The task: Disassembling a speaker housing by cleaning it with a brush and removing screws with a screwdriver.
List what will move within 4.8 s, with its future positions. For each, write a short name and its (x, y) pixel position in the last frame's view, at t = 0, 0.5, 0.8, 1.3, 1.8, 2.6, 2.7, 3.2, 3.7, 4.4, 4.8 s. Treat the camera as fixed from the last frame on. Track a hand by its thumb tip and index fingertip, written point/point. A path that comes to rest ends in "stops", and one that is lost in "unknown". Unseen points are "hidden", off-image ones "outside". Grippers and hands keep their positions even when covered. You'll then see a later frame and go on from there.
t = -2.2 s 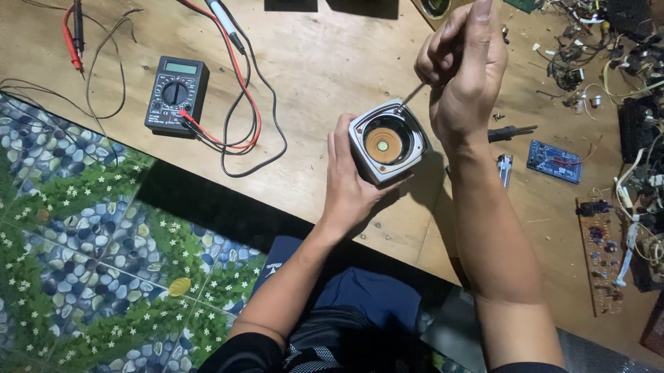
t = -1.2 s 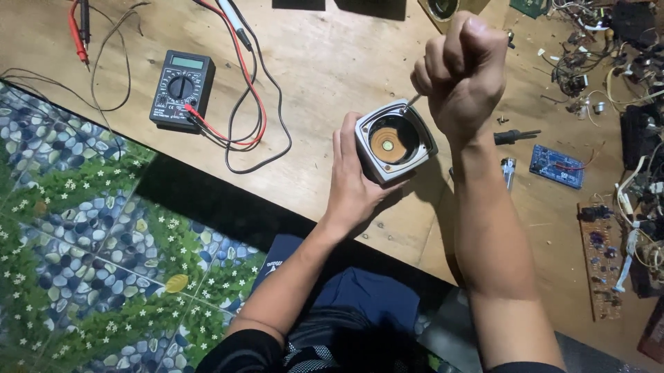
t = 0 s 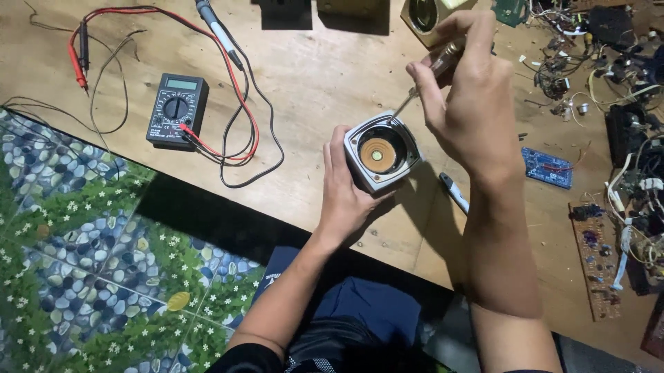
clear-handled screwdriver: (425, 79) (411, 75) (410, 74) (410, 77) (414, 78) stops
right hand: (410, 63)/(441, 36) (404, 62)/(408, 23) (400, 65)/(396, 43) (403, 67)/(403, 19) (420, 58)/outside (409, 54)/(401, 31) (414, 51)/(424, 6) (409, 54)/(417, 15) (417, 60)/(412, 25) (408, 59)/(412, 23) (419, 59)/(437, 33)

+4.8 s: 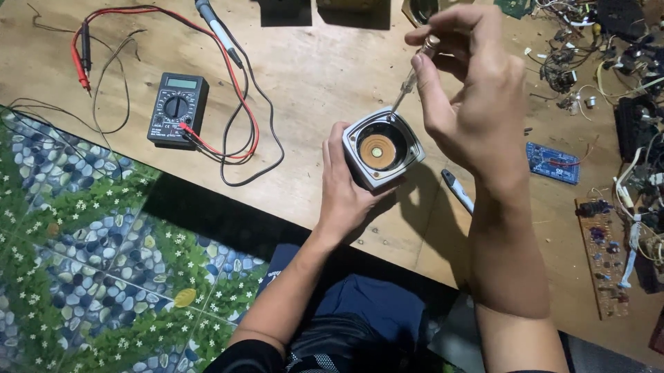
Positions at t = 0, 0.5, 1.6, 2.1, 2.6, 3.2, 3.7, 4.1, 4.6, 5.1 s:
clear-handled screwdriver: (413, 77) (414, 74) (419, 78) (421, 74) (436, 65) (478, 120) (479, 113) (466, 93) (445, 59) (425, 74)
right hand: (416, 54)/(433, 27) (407, 44)/(427, 25) (434, 64)/(415, 27) (412, 51)/(447, 28) (425, 65)/(413, 61) (397, 126)/(398, 125) (395, 120)/(392, 119) (391, 117)/(391, 109) (426, 56)/(417, 39) (422, 39)/(432, 45)

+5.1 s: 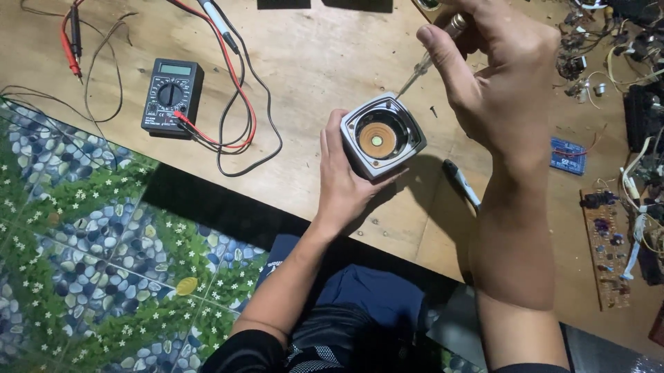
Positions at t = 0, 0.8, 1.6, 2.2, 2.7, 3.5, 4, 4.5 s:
clear-handled screwdriver: (427, 58) (417, 62) (413, 62) (414, 66) (417, 60) stops
right hand: (426, 19)/(436, 27) (406, 31)/(415, 8) (396, 44)/outside (408, 54)/outside (413, 46)/(423, 20) (412, 21)/(431, 26) (406, 28)/(417, 2) (402, 27)/outside

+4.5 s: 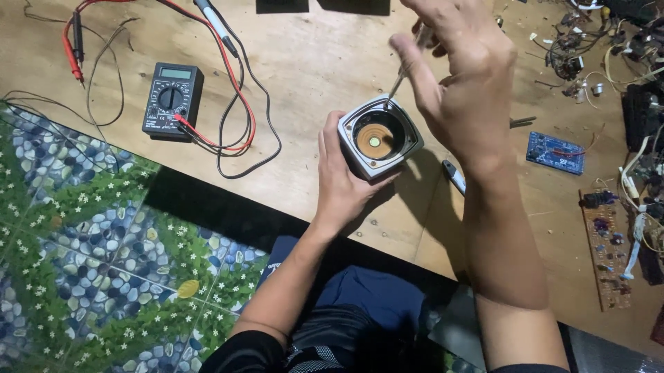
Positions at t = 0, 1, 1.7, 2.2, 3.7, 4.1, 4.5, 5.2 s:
small dark screw: (386, 105) (386, 104) (388, 104) (387, 104) (386, 104) (418, 67) (432, 104) (432, 109)
right hand: (397, 29)/outside (409, 22)/(413, 14) (397, 26)/outside (404, 30)/(414, 4) (387, 112)/(394, 103) (421, 61)/(421, 65) (441, 98)/(436, 106) (460, 80)/(454, 68)

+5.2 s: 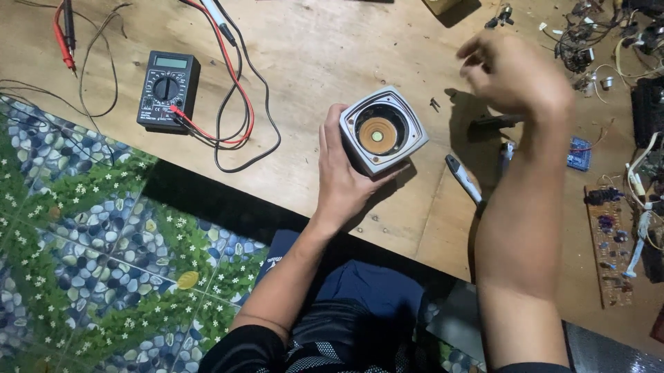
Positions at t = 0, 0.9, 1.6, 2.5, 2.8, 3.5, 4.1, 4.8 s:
clear-handled screwdriver: hidden (379, 84) (377, 80) (375, 80) (373, 81) (369, 74) (366, 81) (367, 91)
left hand: (406, 169)/(344, 104) (398, 166)/(340, 106) (401, 167)/(342, 111) (401, 166)/(338, 109) (397, 166)/(343, 109) (394, 169)/(333, 108) (384, 169)/(336, 107) (384, 165)/(338, 109)
right hand: (466, 72)/(459, 59) (364, 62)/(367, 55) (367, 51)/(369, 45) (363, 51)/(368, 45) (353, 52)/(369, 41) (352, 50)/(362, 32) (349, 57)/(372, 58) (349, 71)/(378, 66)

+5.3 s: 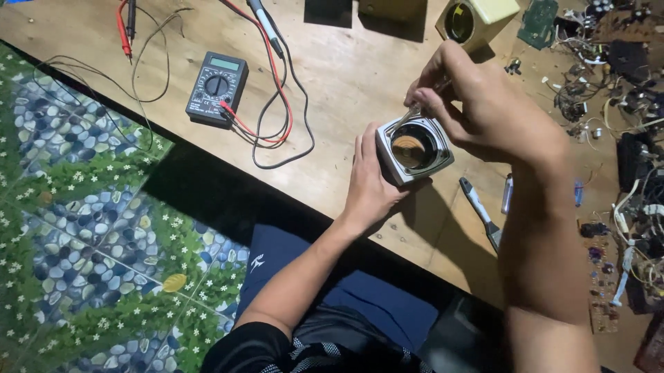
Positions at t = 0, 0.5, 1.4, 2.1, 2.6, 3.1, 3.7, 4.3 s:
left hand: (429, 181)/(378, 123) (421, 178)/(380, 123) (418, 177)/(378, 123) (420, 178)/(377, 123) (407, 172)/(378, 123) (422, 179)/(378, 122) (417, 180)/(378, 123) (424, 182)/(377, 122)
right hand: (414, 95)/(423, 85) (430, 111)/(421, 104) (417, 98)/(432, 88) (417, 106)/(426, 89) (415, 122)/(419, 94) (424, 115)/(422, 88) (416, 108)/(429, 83) (411, 112)/(434, 81)

